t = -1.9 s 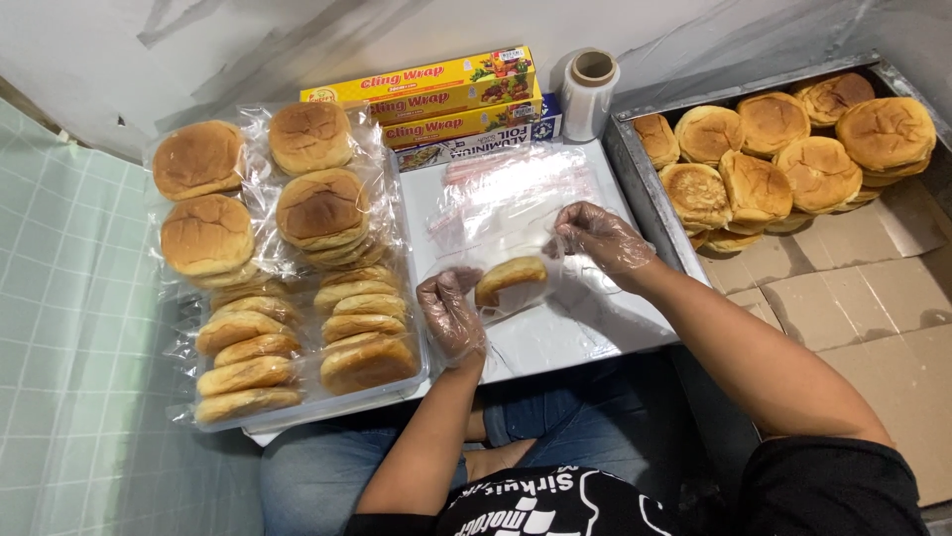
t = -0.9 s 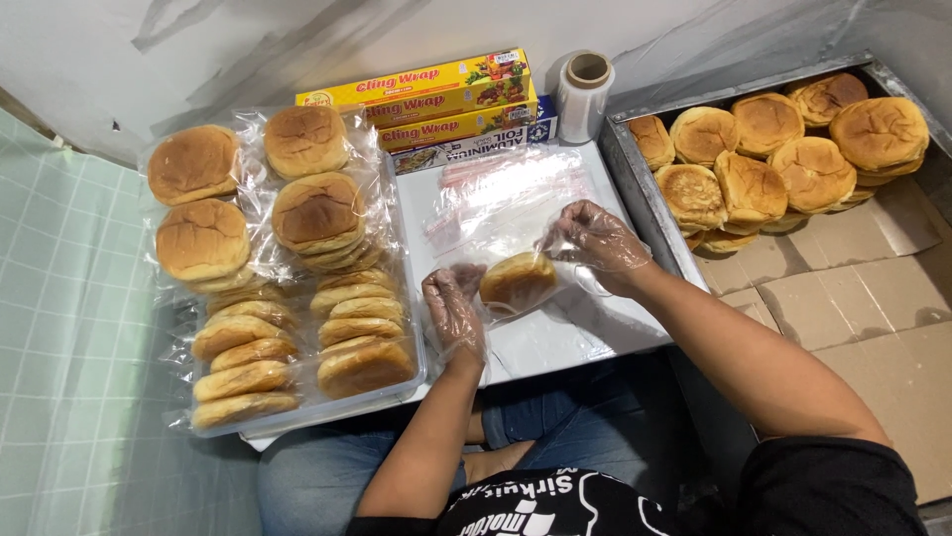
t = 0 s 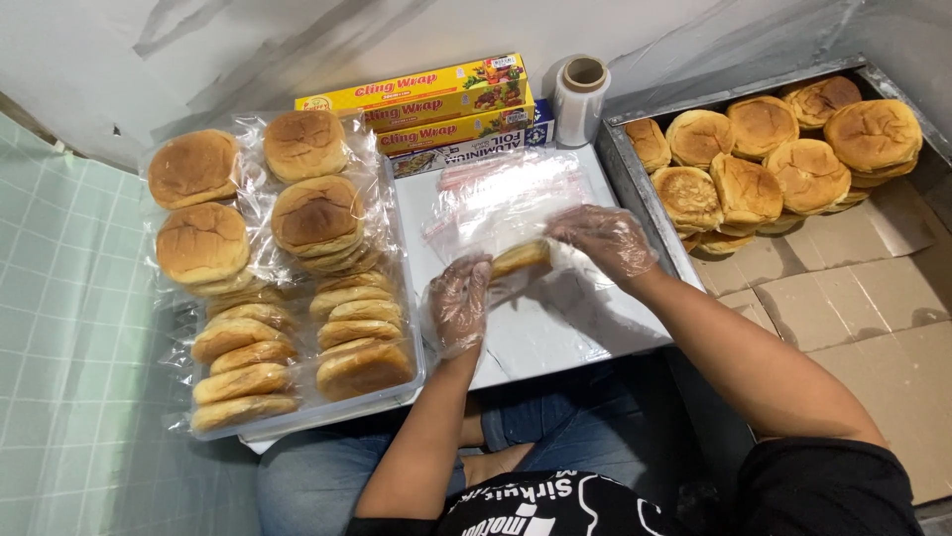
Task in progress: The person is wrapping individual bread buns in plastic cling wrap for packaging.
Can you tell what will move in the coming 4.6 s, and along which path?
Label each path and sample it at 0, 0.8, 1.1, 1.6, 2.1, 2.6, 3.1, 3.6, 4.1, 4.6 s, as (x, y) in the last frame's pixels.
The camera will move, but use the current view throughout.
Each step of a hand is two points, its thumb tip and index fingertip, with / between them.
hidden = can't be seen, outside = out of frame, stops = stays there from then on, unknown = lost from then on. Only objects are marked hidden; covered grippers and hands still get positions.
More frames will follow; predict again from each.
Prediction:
bread bun in clear plastic bag: (518, 262) (510, 263) (519, 275) (524, 278) (524, 280) (523, 280) (509, 287) (507, 290) (527, 239) (507, 298)
left hand: (492, 265)/(494, 260) (488, 298)/(487, 293) (513, 321)/(505, 324) (497, 317)/(494, 313) (498, 313)/(490, 328) (498, 306)/(491, 323) (493, 303)/(486, 317) (475, 287)/(461, 286) (488, 289)/(450, 263) (524, 303)/(512, 287)
right hand: (544, 230)/(547, 226) (560, 249)/(558, 249) (565, 274)/(562, 274) (561, 261)/(560, 268) (556, 262)/(562, 268) (555, 258)/(564, 261) (520, 309)/(514, 287) (523, 312)/(493, 276) (534, 263)/(522, 236) (538, 283)/(525, 277)

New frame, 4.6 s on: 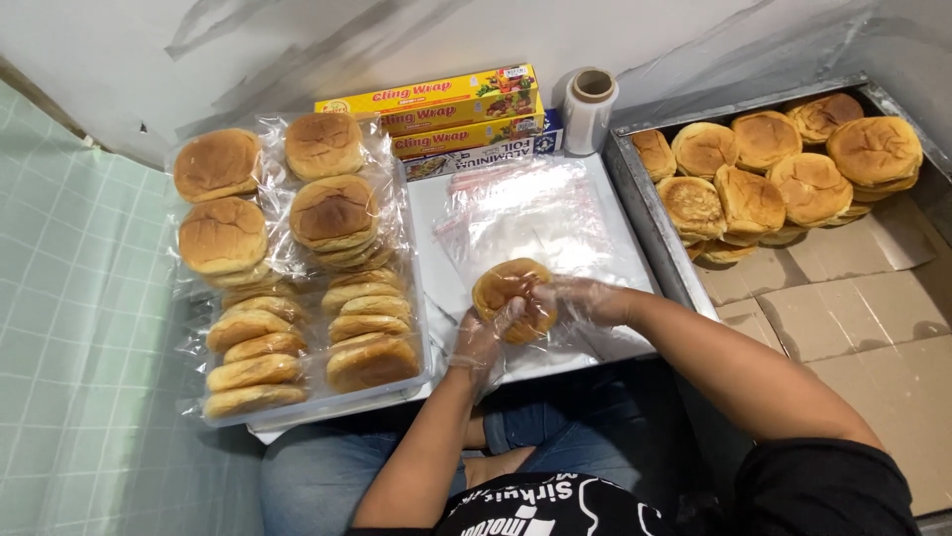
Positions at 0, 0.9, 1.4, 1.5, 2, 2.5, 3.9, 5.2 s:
bread bun in clear plastic bag: (515, 299) (543, 345) (508, 372) (453, 376) (235, 343) (239, 324) stops
left hand: (532, 304)/(520, 290) (562, 344)/(547, 349) (506, 354)/(506, 348) (436, 356)/(443, 345) (219, 364)/(237, 335) (244, 337)/(243, 324) (284, 339)/(236, 297) (513, 314)/(501, 304)
right hand: (546, 285)/(533, 280) (546, 272)/(542, 269) (543, 257)/(541, 248) (549, 248)/(549, 241) (555, 240)/(557, 235) (569, 228)/(571, 224) (568, 234)/(570, 228) (551, 288)/(545, 258)

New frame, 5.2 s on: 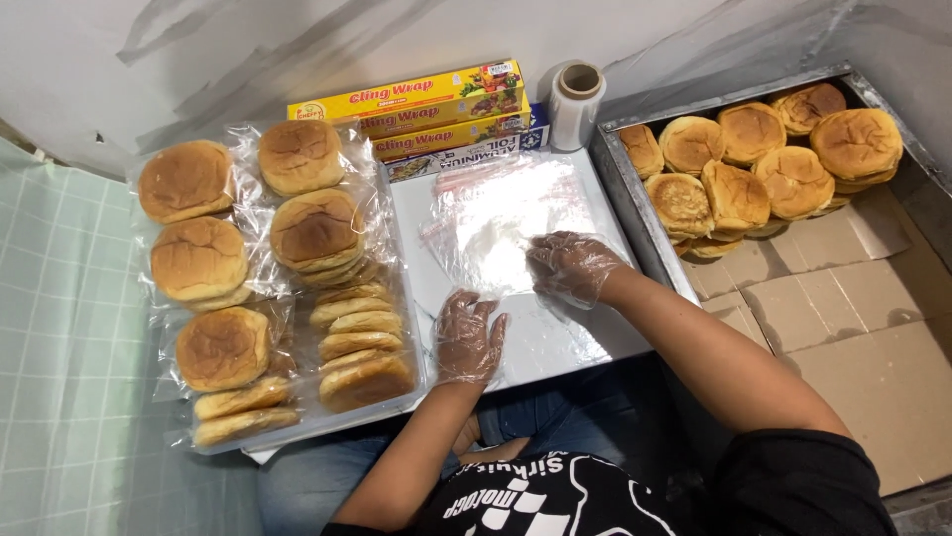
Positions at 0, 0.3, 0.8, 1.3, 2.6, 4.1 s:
clear plastic bag: hidden hidden (501, 253) (506, 249) (510, 287) (524, 255)
left hand: (504, 317)/(491, 306) (504, 317)/(490, 311) (503, 315)/(489, 319) (503, 316)/(491, 297) (522, 326)/(518, 314) (509, 319)/(421, 285)
right hand: (540, 285)/(533, 255) (546, 277)/(538, 255) (527, 287)/(527, 257) (544, 253)/(533, 243) (536, 302)/(526, 263) (574, 240)/(555, 227)

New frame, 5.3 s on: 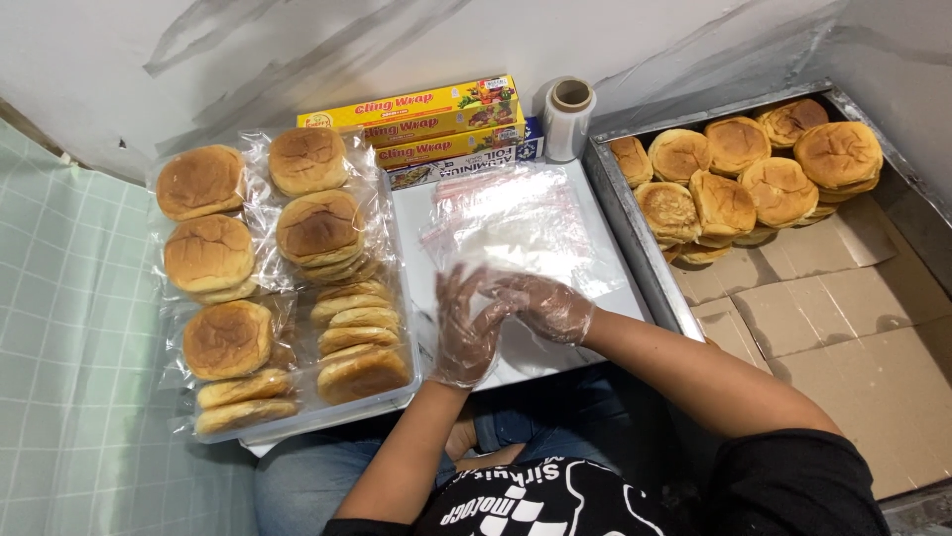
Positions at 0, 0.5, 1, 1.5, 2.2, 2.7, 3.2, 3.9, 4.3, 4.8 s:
clear plastic bag: (498, 283) (497, 284) (493, 283) (499, 288) (498, 289) (503, 283) (503, 269) (492, 253) (498, 252) (499, 250)
left hand: (504, 307)/(506, 299) (507, 310)/(496, 279) (496, 313)/(501, 299) (530, 326)/(535, 319) (516, 333)/(534, 317) (522, 329)/(533, 310) (499, 312)/(508, 286) (466, 294)/(460, 266) stops
right hand: (507, 303)/(480, 291) (524, 275)/(499, 246) (506, 306)/(485, 290) (503, 299)/(469, 287) (495, 316)/(476, 278) (489, 319)/(477, 272) (502, 317)/(495, 313) (528, 264)/(523, 254) (648, 200)/(654, 180) (646, 243)/(640, 199)

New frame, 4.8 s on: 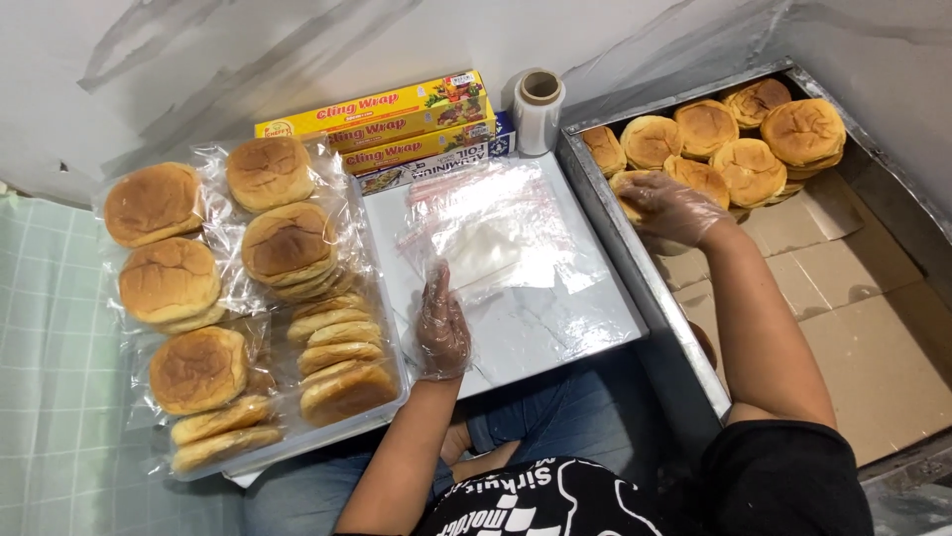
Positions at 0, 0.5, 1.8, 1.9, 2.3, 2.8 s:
golden bread bun: (635, 195) (646, 174) (478, 261) (480, 257) (527, 254) (509, 287)
clear plastic bag: (480, 253) (478, 253) (470, 270) (474, 271) (514, 271) (508, 293)
left hand: (452, 300)/(448, 271) (450, 296)/(444, 268) (503, 319)/(500, 280) (520, 330)/(517, 290) (449, 330)/(427, 275) (471, 277)/(487, 266)
right hand: (626, 234)/(617, 190) (659, 195)/(647, 163) (506, 268)/(495, 248) (502, 262)/(493, 239) (531, 237)/(520, 217) (537, 283)/(517, 250)

